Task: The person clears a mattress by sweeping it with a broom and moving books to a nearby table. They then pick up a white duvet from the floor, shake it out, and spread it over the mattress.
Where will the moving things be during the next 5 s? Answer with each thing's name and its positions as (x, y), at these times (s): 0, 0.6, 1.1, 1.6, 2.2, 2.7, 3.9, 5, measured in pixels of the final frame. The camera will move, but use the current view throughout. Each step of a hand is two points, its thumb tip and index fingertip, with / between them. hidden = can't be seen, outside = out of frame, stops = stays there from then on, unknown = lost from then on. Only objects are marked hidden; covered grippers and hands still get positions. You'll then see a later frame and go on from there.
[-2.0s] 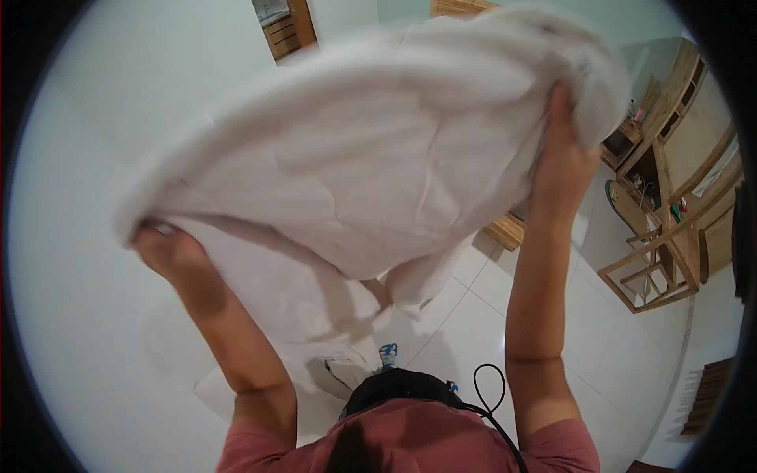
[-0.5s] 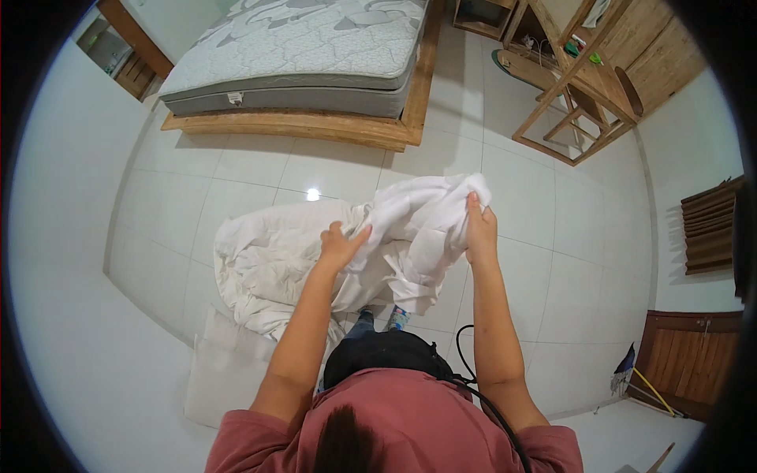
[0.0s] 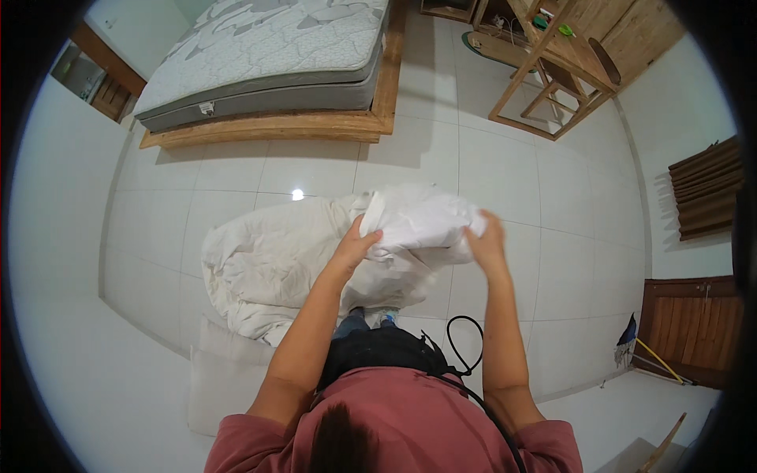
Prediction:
white quilted duvet: (420, 225) (438, 242) (413, 265) (372, 284) (393, 295) (426, 303) (458, 218) (452, 194)
left hand: (381, 234)/(376, 217) (430, 292)/(431, 268) (371, 274)/(378, 262) (312, 294)/(323, 289) (268, 366)/(270, 355) (375, 357)/(336, 349) (459, 242)/(443, 233) (382, 414)/(378, 415)
right hand: (465, 226)/(480, 213) (470, 243)/(457, 240) (480, 259)/(451, 259) (383, 304)/(378, 297) (451, 272)/(446, 269) (471, 286)/(467, 278) (461, 245)/(433, 211) (607, 98)/(572, 59)

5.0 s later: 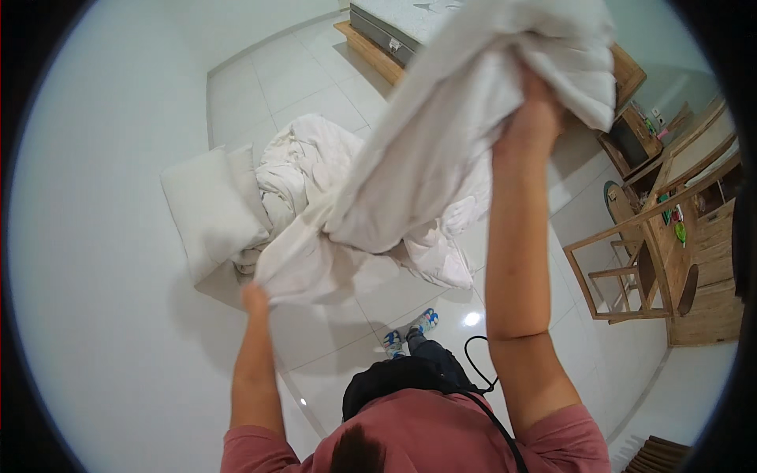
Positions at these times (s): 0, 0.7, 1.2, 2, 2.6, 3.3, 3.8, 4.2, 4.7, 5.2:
white quilted duvet: (438, 148) (505, 172) (436, 246) (389, 224) (440, 195) (452, 271) (430, 286) (426, 306) (408, 273) (387, 290)
cream bed sheet: (302, 171) (302, 171) (302, 171) (300, 154) (340, 201) (340, 201) (340, 201) (340, 201) (340, 201) (327, 171)
left hand: (252, 292)/(250, 290) (390, 265)/(359, 249) (368, 317)/(368, 317) (353, 316)/(351, 316) (317, 248)/(330, 242) (427, 283)/(438, 284) (443, 315)/(444, 310) (399, 291)/(395, 301) (397, 281)/(391, 274) (391, 358)/(391, 351)
right hand: (525, 49)/(529, 42) (570, 146)/(547, 115) (481, 229)/(494, 220) (450, 257)/(447, 244) (516, 184)/(514, 164) (454, 269)/(435, 273) (406, 261)/(408, 258) (409, 287)/(403, 285) (395, 238)/(398, 239) (350, 83)/(347, 88)

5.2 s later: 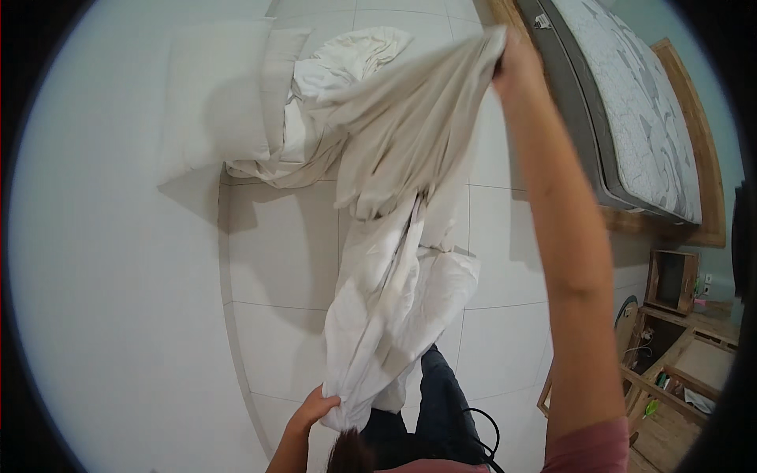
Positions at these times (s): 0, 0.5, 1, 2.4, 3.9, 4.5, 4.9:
white quilted duvet: (378, 313) (369, 308) (378, 304) (320, 307) (660, 313) (719, 302) hidden
cream bed sheet: (390, 130) (370, 110) (370, 110) (341, 74) (642, 131) stops
left hand: (340, 400)/(344, 384) (343, 405)/(353, 387) (340, 345)/(349, 339) (265, 430)/(259, 431) (695, 291)/(689, 271) (724, 217)/(716, 209) unknown
right hand: (513, 30)/(499, 34) (369, 260)/(402, 226) (367, 371)/(345, 366) outside (638, 334)/(637, 321) (715, 351)/(718, 349) unknown

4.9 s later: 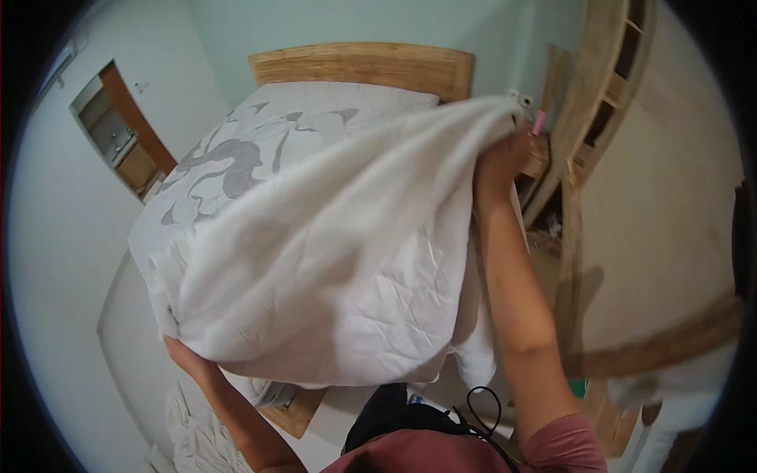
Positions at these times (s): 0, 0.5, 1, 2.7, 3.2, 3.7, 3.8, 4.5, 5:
white quilted duvet: (337, 254) (229, 159) (305, 237) (304, 249) (308, 256) (305, 271) (308, 283) (272, 234) (276, 255)
left hand: (164, 322)/(168, 308) (48, 173)/(54, 183) (292, 233)/(280, 250) (371, 176)/(376, 175) (372, 185)/(365, 186) (386, 238)/(371, 240) (396, 255)/(381, 258) (364, 204)/(362, 208) (351, 168)/(356, 185)
right hand: (503, 129)/(504, 108) outside (340, 132)/(338, 127) (369, 151)/(365, 153) (360, 162)/(364, 151) (311, 178)/(325, 162) (318, 185)/(328, 169) (212, 105)/(214, 83) (344, 161)/(357, 169)

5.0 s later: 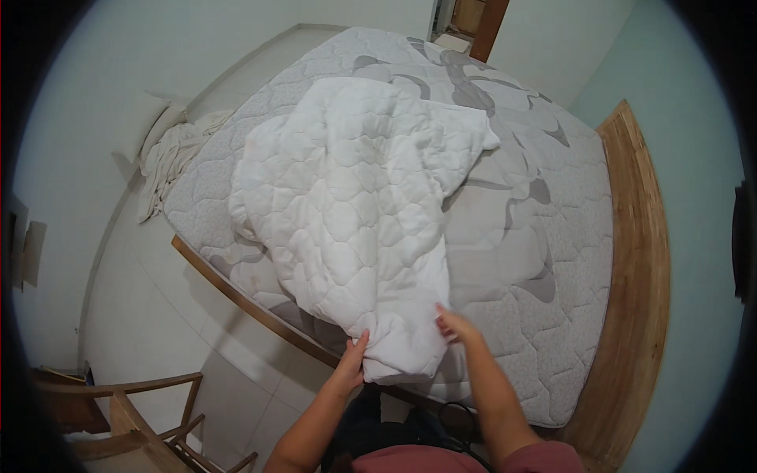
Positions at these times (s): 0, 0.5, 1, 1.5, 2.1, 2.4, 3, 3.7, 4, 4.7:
white quilted duvet: (361, 207) (403, 223) (435, 219) (435, 219) (433, 209) (472, 221) (478, 258) (449, 237) (449, 252) (448, 259)
left hand: (368, 330)/(364, 330) (516, 389)/(516, 367) (482, 414)/(484, 411) (404, 394)/(411, 398) (370, 310)/(379, 309) (410, 289)/(445, 271) (485, 380)/(483, 384) (316, 272)/(323, 279) (266, 241)/(292, 233) (296, 274)/(309, 249)
right hand: (436, 305)/(437, 322) (578, 324)/(571, 314) (517, 321)/(518, 312) (410, 300)/(418, 275) (466, 305)/(456, 298) (630, 351)/(628, 332) (559, 359)/(561, 342) (448, 309)/(447, 301) (547, 340)/(543, 338) (385, 213)/(408, 209)

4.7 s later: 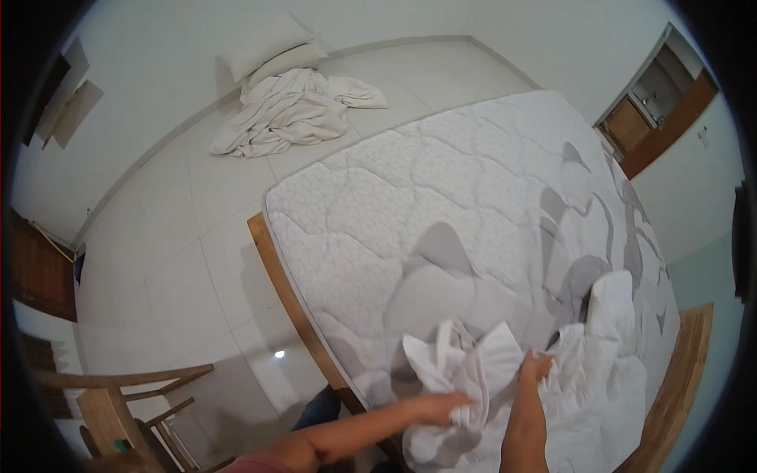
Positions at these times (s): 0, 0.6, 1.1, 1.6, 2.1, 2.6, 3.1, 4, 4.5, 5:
white quilted duvet: (538, 396) (490, 249) (467, 278) (416, 261) (465, 309) (465, 309) (536, 434) (565, 452) outside (592, 463)
left hand: (453, 427)/(478, 403) (313, 174)/(308, 149) (312, 254)/(300, 240) (243, 169)/(241, 166) (366, 302)/(357, 274) (447, 406)/(462, 387) (468, 417)/(476, 408) outside (615, 462)/(613, 460) outside
right hand: (531, 351)/(551, 357) (570, 121)/(576, 115) (410, 231)/(421, 215) (467, 175)/(477, 165) (400, 305)/(417, 282) (496, 464)/(504, 459) outside outside outside outside

